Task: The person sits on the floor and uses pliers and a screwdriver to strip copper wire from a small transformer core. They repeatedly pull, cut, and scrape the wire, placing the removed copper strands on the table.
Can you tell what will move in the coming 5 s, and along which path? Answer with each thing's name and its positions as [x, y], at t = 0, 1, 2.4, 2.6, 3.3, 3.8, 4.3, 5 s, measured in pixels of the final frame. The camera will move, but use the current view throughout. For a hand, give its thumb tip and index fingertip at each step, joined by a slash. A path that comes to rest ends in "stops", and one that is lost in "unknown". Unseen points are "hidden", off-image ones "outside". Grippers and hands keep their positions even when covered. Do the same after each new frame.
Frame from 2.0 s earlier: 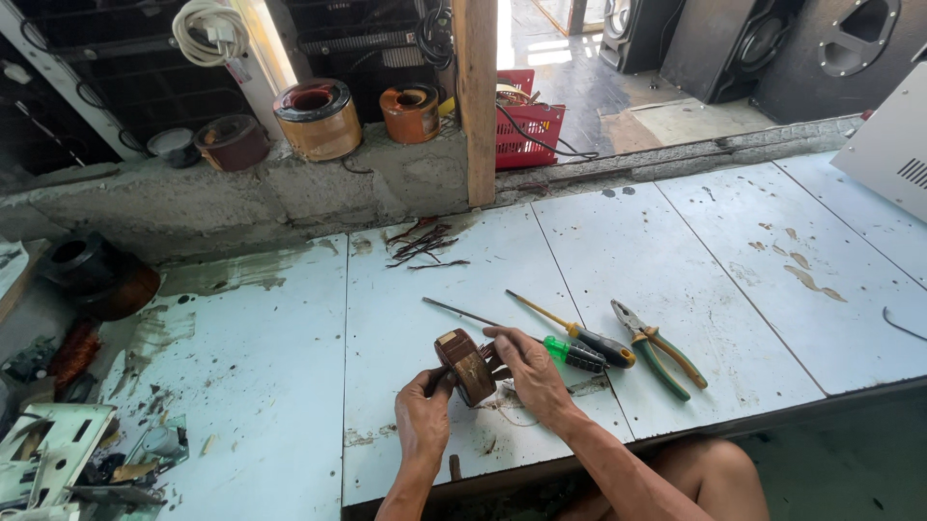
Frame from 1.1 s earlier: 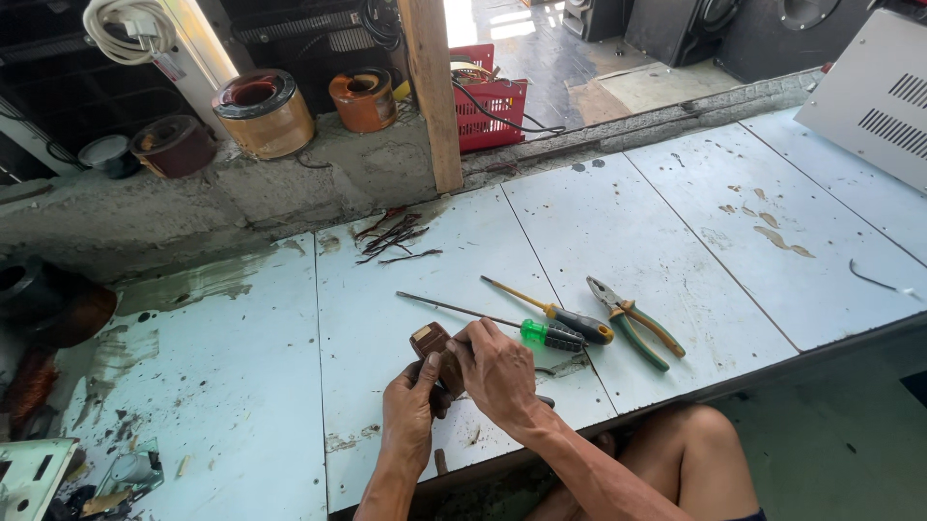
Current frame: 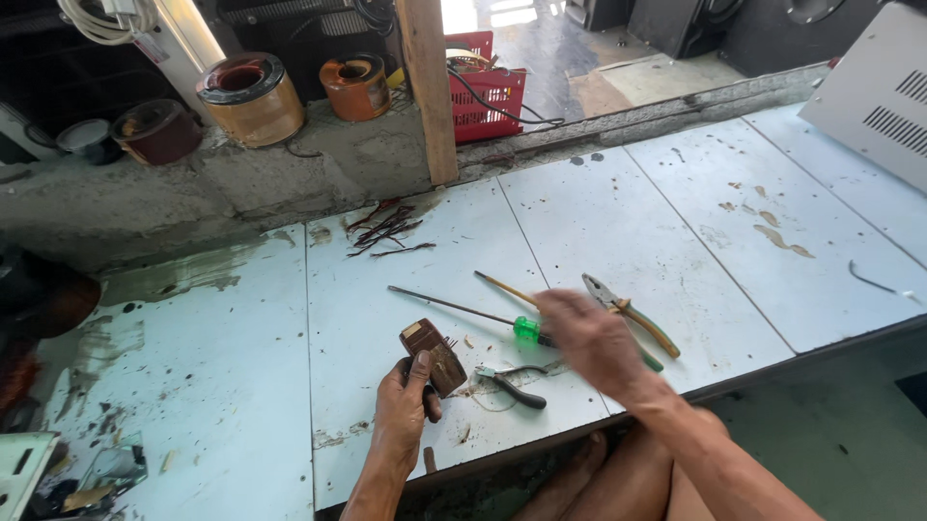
green and yellow combination pliers: [621, 308] [621, 308] [621, 308] [620, 314] [572, 335] [501, 383] [496, 384] [481, 391]
right hand: [553, 324]/[537, 294] [457, 356]/[464, 364] [623, 313]/[642, 283] [615, 330]/[623, 303] [566, 355]/[548, 352] [501, 399]/[503, 347] [507, 401]/[498, 349] [469, 404]/[477, 382]

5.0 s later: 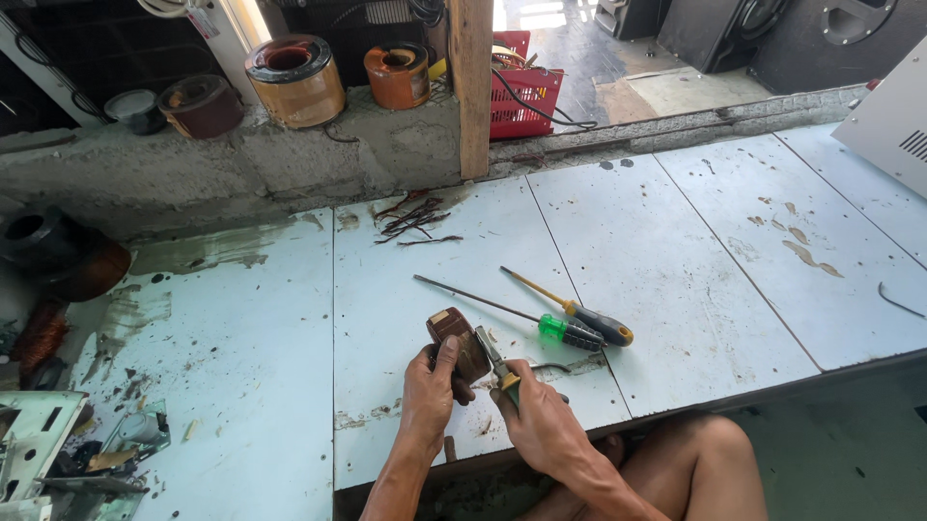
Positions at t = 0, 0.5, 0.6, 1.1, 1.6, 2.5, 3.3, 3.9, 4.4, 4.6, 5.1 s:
green and yellow combination pliers: [508, 381] [524, 384] [523, 385] [522, 389] [516, 397] [531, 377] [527, 384] [547, 385] [538, 384] stops
left hand: [453, 336]/[466, 351] [455, 339]/[464, 357] [455, 339]/[464, 356] [453, 340]/[460, 355] [451, 341]/[456, 365] [455, 340]/[468, 356] [458, 341]/[469, 356] [457, 339]/[466, 351] [464, 346]/[472, 351] stops
right hand: [494, 393]/[502, 373] [498, 394]/[504, 372] [495, 396]/[493, 396] [492, 400]/[494, 410] [502, 405]/[482, 395] [510, 400]/[517, 365] [494, 391]/[501, 378] [510, 396]/[516, 375] [513, 394]/[529, 398] [509, 394]/[524, 386] [506, 377]/[508, 398]

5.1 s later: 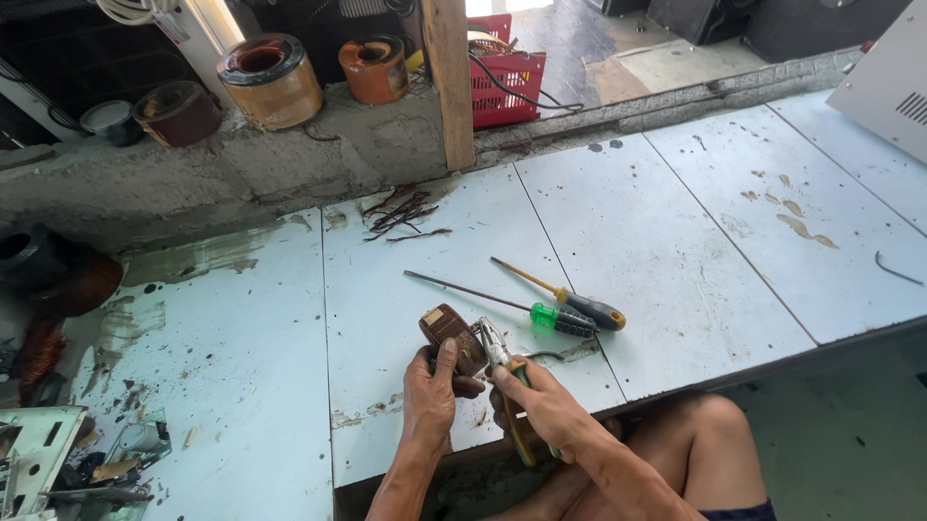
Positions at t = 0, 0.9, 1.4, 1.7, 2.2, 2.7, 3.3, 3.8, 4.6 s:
green and yellow combination pliers: [508, 376] [676, 287] [712, 279] stops
right hand: [497, 366]/[501, 386] [638, 299]/[654, 284] [608, 288]/[615, 258] [473, 326]/[464, 324] [474, 325]/[472, 340] [474, 320]/[472, 339] [476, 325]/[464, 331] [476, 328]/[465, 339] [477, 317]/[468, 338]

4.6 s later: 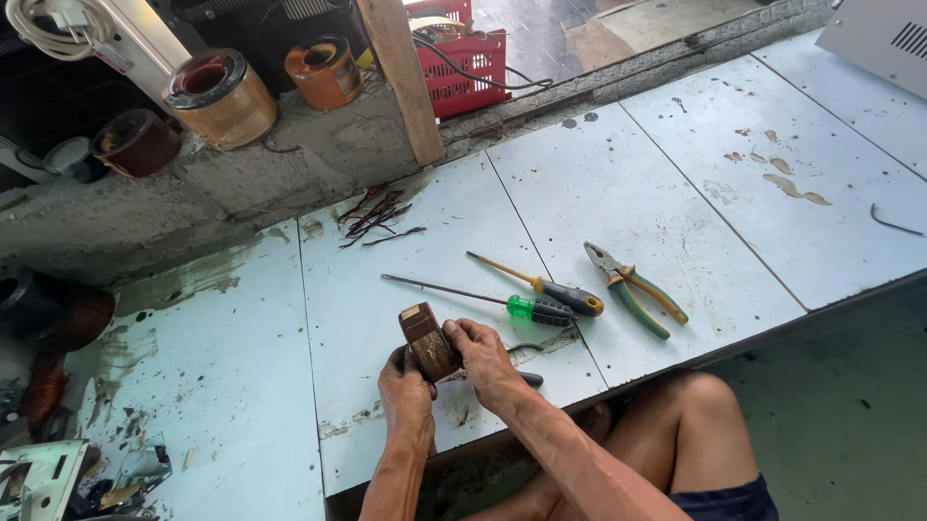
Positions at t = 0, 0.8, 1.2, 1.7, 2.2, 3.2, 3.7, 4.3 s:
green and yellow combination pliers: [623, 279] [632, 277] [596, 299] [510, 376] [511, 364] [487, 377] [496, 380] [519, 345]
left hand: [415, 351]/[428, 344] [406, 355]/[418, 365] [422, 337]/[428, 347] [422, 339]/[432, 353] [424, 341]/[431, 357] [408, 344]/[413, 355] [416, 343]/[427, 354] [414, 340]/[386, 335]
right hand: [446, 319]/[440, 341] [627, 299]/[640, 276] [566, 329]/[554, 336] [478, 409]/[493, 403] [476, 392]/[486, 398] [458, 399]/[445, 393] [472, 395]/[472, 399] [501, 357]/[505, 366]

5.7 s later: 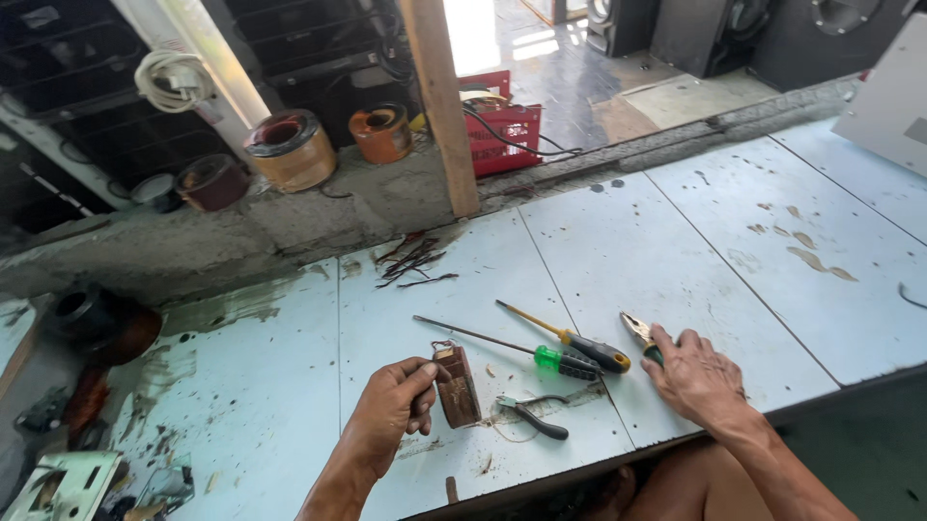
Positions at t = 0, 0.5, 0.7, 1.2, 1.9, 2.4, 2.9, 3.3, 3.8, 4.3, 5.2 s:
short bundle of copper wire: [437, 352] [436, 371] [446, 373] [458, 382] [477, 396] [474, 380] [482, 388] [485, 379] [474, 386] [491, 378] [430, 311]
left hand: [432, 365]/[449, 384] [438, 377]/[458, 388] [439, 389]/[449, 396] [454, 386]/[449, 411] [465, 416]/[466, 441] [448, 392]/[447, 408] [425, 397]/[440, 413] [454, 405]/[454, 417] [454, 393]/[434, 421] [441, 384]/[445, 399] [399, 325]/[407, 328]
right hand: [645, 359]/[654, 335] [461, 357]/[444, 343] [471, 353]/[481, 363] [465, 361]/[457, 360] [493, 363]/[485, 365] [497, 405]/[480, 353] [516, 371]/[497, 382] [502, 365]/[508, 363] [504, 365]/[478, 366] [511, 387]/[486, 355] [516, 407]/[514, 362]

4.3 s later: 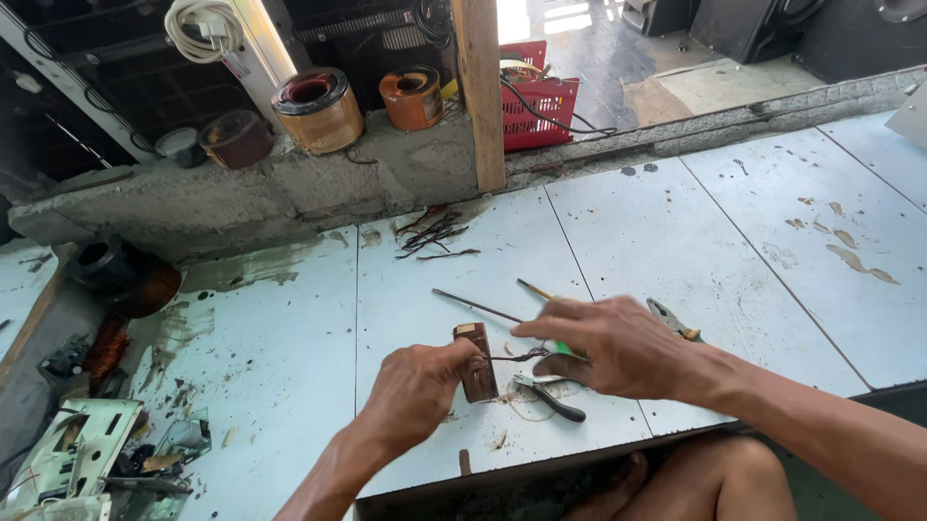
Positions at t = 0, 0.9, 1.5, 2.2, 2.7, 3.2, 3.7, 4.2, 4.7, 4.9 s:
brown toroidal transformer core: [475, 362] [475, 362] [475, 362] [475, 362] [475, 362] [475, 362] [453, 332] [467, 361] [473, 372] [476, 373]
small black-handled wire cutters: [547, 392] [547, 392] [547, 392] [547, 392] [547, 392] [547, 392] [547, 392] [536, 387] [526, 435] [509, 438]
short bundle of copper wire: [513, 357] [451, 287] [442, 229] hidden hidden hidden hidden hidden hidden hidden
pile of copper wire strands: [432, 232] [432, 232] [432, 232] [446, 230] [445, 211] [420, 199] stops
left hand: [462, 360]/[465, 375] [420, 298]/[427, 302] [420, 233]/[423, 235] [447, 256]/[442, 227] [439, 227]/[430, 214] [421, 201]/[395, 181] [417, 307]/[393, 307] [450, 354]/[426, 350] [452, 366]/[432, 351] [451, 371]/[430, 349]
right hand: [538, 367]/[513, 334] [533, 388]/[534, 343] [524, 399]/[525, 345] [514, 408]/[523, 350] [525, 407]/[525, 363] [516, 386]/[518, 331] [576, 319]/[566, 299] [543, 396]/[548, 382] [521, 408]/[507, 412] [507, 428]/[493, 438]

